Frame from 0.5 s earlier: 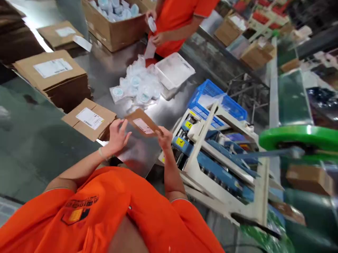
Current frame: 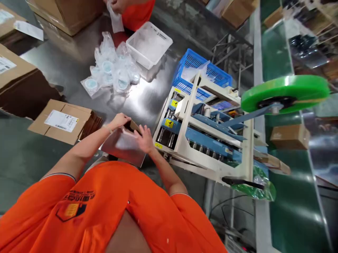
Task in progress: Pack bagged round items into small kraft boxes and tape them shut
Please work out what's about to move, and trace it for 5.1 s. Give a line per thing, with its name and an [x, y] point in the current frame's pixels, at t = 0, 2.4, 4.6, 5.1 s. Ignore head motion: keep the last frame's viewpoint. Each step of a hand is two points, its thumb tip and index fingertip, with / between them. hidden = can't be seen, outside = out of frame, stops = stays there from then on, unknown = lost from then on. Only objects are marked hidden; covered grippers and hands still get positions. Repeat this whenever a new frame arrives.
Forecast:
left hand: [132, 120]/[130, 123] [128, 139]/[126, 139] [137, 135]/[135, 123] [134, 135]/[134, 127]
right hand: [136, 139]/[132, 131] [130, 137]/[127, 140] [129, 131]/[127, 131] [138, 129]/[136, 128]

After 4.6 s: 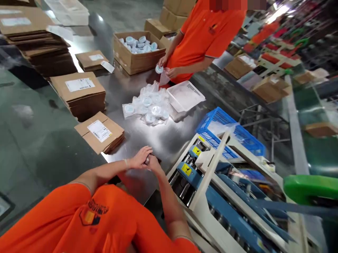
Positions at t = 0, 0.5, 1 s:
left hand: [150, 168]/[152, 155] [148, 167]/[150, 158] [148, 158]/[147, 152]
right hand: [144, 160]/[143, 159] [153, 161]/[151, 160] [148, 166]/[147, 166]

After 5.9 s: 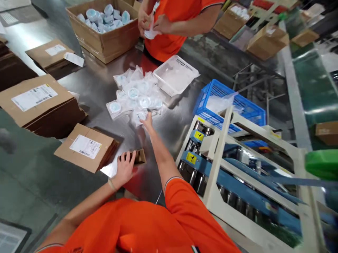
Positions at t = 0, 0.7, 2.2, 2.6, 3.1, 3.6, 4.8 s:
small kraft box: [135, 157] [156, 170] [157, 163] [197, 145] hidden hidden outside
small kraft box: [85, 147] [85, 147] [85, 147] [85, 147] [85, 147] [82, 147] [151, 160]
left hand: [132, 168]/[136, 152] [152, 162]/[146, 154] [147, 164]/[142, 147] [180, 148]/[178, 135] [167, 173]/[173, 162] unknown

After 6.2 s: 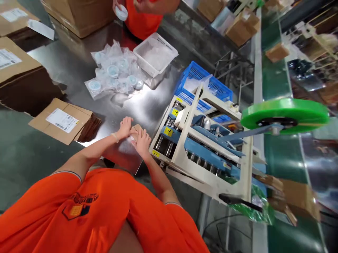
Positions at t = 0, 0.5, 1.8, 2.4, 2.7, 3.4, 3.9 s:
small kraft box: [136, 131] hidden [125, 129] [126, 131] [127, 127] [158, 114] [182, 117]
bagged round item: hidden [122, 91] [127, 131] [127, 131] [128, 127] hidden hidden
right hand: [132, 139]/[140, 127] [133, 101]/[132, 104] [126, 129]/[128, 131] [130, 136]/[130, 137] unknown

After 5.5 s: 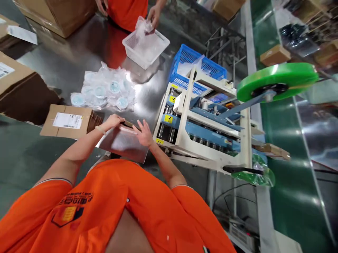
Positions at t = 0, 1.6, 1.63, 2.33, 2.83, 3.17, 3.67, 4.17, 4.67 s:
small kraft box: [128, 126] [117, 125] [119, 127] [134, 127] [131, 128] [133, 128] [132, 127] [134, 127] [136, 127]
bagged round item: [122, 103] [122, 103] [122, 103] [137, 111] [131, 128] [133, 129] [132, 127] [134, 126] hidden
left hand: [126, 119]/[125, 123] [119, 133]/[112, 120] [118, 133]/[112, 120] [133, 134]/[128, 120] [133, 134]/[132, 133] [134, 134]/[134, 129] [126, 130]/[126, 124] unknown
right hand: [134, 135]/[130, 128] [126, 112]/[126, 114] [127, 108]/[127, 110] [141, 121]/[135, 118] [130, 125]/[130, 127] [137, 129]/[134, 128] [137, 131]/[138, 133] [140, 130]/[138, 129] [142, 128]/[139, 124]

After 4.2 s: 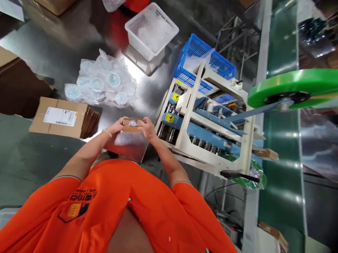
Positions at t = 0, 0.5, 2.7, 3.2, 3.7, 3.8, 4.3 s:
small kraft box: [133, 125] [135, 125] [282, 158] stops
small kraft box: [59, 117] [59, 117] [128, 130] [128, 132] [126, 125] [126, 127] [116, 121]
right hand: [139, 128]/[137, 127] [142, 126]/[139, 121] [135, 137]/[132, 130] [121, 135]/[121, 135] [124, 130]/[130, 120] [123, 136]/[130, 122] [127, 116]/[125, 120]

